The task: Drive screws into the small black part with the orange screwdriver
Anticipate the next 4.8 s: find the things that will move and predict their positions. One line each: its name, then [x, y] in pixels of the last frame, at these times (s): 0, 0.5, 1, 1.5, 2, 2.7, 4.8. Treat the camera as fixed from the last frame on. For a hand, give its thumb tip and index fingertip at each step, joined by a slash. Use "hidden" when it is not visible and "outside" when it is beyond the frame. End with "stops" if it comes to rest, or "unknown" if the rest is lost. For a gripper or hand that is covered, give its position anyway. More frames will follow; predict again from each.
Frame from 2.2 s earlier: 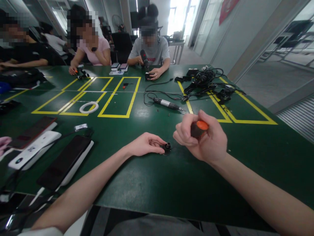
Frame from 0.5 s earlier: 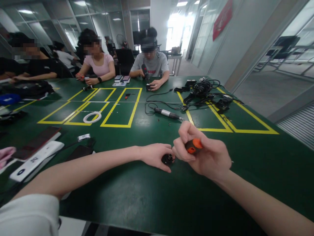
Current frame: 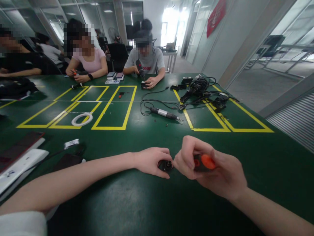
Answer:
orange and black screwdriver: [202, 163] [202, 157] [200, 153] [196, 157] [197, 154] [200, 150] [192, 149]
right hand: [208, 149]/[193, 169] [203, 140]/[196, 169] [200, 137]/[195, 155] [194, 144]/[187, 154] [199, 142]/[194, 151] [195, 136]/[196, 145] [193, 136]/[185, 152]

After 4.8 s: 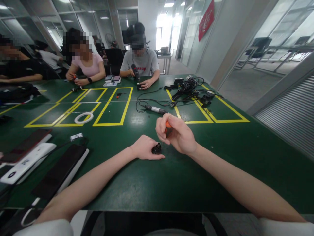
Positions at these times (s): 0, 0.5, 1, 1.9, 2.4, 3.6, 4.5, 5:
right hand: [167, 116]/[165, 131] [166, 116]/[164, 130] [168, 118]/[168, 133] [170, 113]/[171, 125] [171, 114]/[169, 129] [174, 113]/[164, 128] [174, 112]/[164, 125] [171, 114]/[166, 124]

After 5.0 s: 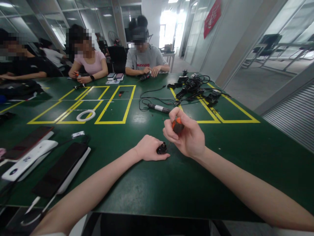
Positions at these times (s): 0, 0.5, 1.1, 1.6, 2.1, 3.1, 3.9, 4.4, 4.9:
orange and black screwdriver: [177, 127] [179, 125] [183, 126] stops
right hand: [179, 112]/[173, 123] [179, 108]/[177, 126] [180, 106]/[178, 128] [182, 111]/[180, 128] [181, 115]/[180, 126] [177, 117]/[179, 126] [181, 109]/[180, 128] [180, 111]/[179, 129] [180, 111]/[178, 126]

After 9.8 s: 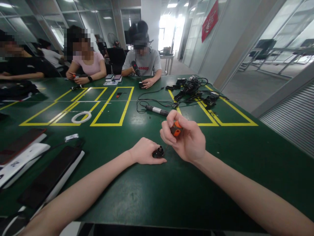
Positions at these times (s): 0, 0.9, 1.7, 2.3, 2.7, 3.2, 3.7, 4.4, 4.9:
orange and black screwdriver: [176, 130] [181, 132] [178, 130] [177, 137] [178, 132] [177, 130] [173, 133] [178, 133] [175, 132]
right hand: [177, 116]/[173, 129] [175, 115]/[177, 139] [173, 116]/[176, 138] [179, 123]/[174, 137] [177, 118]/[175, 137] [177, 114]/[173, 129] [174, 119]/[170, 132] [177, 113]/[175, 135] [176, 119]/[173, 130]

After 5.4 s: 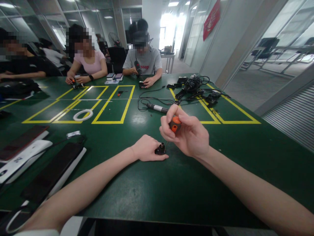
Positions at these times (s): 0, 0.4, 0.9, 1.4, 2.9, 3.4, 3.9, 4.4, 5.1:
right hand: [176, 115]/[174, 124] [179, 110]/[175, 123] [176, 115]/[175, 128] [175, 116]/[172, 132] [175, 109]/[178, 131] [176, 110]/[176, 132] [177, 111]/[178, 130] [177, 114]/[179, 124] [178, 113]/[177, 131]

